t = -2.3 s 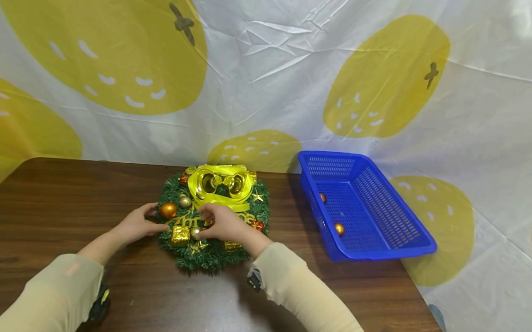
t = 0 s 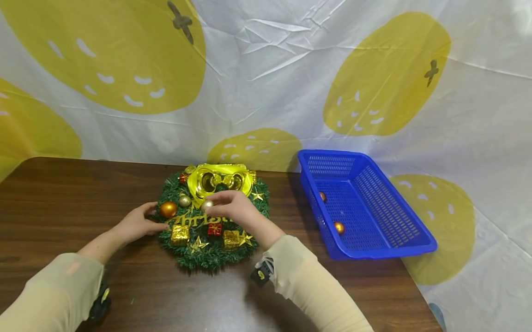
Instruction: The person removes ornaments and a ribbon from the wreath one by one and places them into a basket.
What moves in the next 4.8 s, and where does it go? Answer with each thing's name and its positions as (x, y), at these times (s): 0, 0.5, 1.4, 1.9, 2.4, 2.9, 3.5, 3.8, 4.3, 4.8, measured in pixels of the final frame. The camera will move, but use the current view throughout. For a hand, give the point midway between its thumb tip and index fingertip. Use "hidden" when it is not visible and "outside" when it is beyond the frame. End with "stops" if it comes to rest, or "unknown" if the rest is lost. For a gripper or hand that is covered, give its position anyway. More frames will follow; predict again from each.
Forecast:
small pale gold ball ornament: (208, 207) (216, 198) (253, 178) (277, 168) (301, 163) (318, 164) (326, 169) (329, 176) (330, 183) hidden
right hand: (212, 203) (220, 195) (256, 176) (279, 167) (301, 161) (317, 163) (324, 167) (325, 175) (327, 181) (329, 183)

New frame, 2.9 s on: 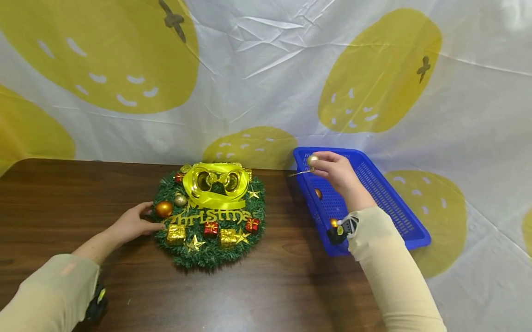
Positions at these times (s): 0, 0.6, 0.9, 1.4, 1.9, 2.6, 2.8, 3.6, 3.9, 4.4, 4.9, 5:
small pale gold ball ornament: (313, 161) (322, 166) (324, 173) (326, 180) hidden hidden hidden hidden hidden hidden hidden hidden
right hand: (312, 160) (319, 165) (320, 172) (323, 178) (325, 180) (296, 160) (289, 155) (256, 156) (242, 155) (225, 160) (209, 169) (207, 171)

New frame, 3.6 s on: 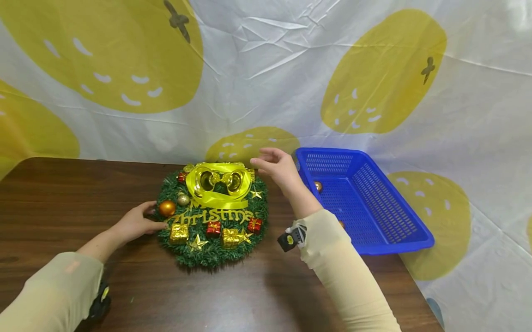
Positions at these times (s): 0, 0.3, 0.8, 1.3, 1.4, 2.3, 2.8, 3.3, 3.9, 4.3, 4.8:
right hand: (259, 156) (245, 155) (228, 160) (212, 169) (210, 170) (188, 188) (189, 191) (187, 193) (185, 199) (186, 198) (186, 193)

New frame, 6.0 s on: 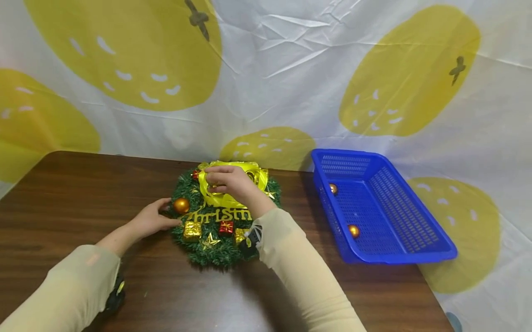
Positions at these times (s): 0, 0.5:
small pale gold ball ornament: (209, 177) (222, 172)
right hand: (213, 173) (229, 166)

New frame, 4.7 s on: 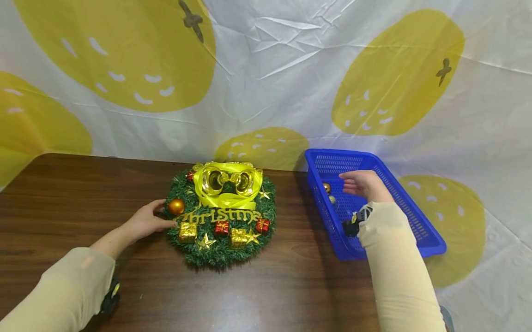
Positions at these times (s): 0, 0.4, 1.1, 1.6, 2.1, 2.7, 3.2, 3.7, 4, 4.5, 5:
orange ball ornament: (176, 207) (176, 207) (176, 207) (176, 207) (176, 207) (176, 207) (177, 207) (175, 207) (175, 207) (176, 205) (179, 196)
right hand: (342, 175) (321, 161) (273, 156) (243, 163) (209, 175) (191, 187) (184, 195) (180, 203) (181, 204) (182, 203) (185, 193)

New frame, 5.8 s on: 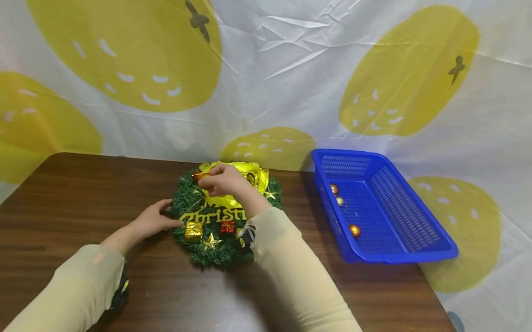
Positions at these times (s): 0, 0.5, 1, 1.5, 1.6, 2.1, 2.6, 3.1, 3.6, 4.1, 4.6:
orange ball ornament: (205, 180) (223, 176) (233, 171) (248, 166) (252, 165) (273, 156) (295, 152) (327, 154) (353, 169) (362, 184) (360, 190)
right hand: (210, 180) (229, 173) (236, 170) (250, 165) (254, 163) (273, 155) (293, 150) (324, 152) (348, 166) (357, 180) (355, 187)

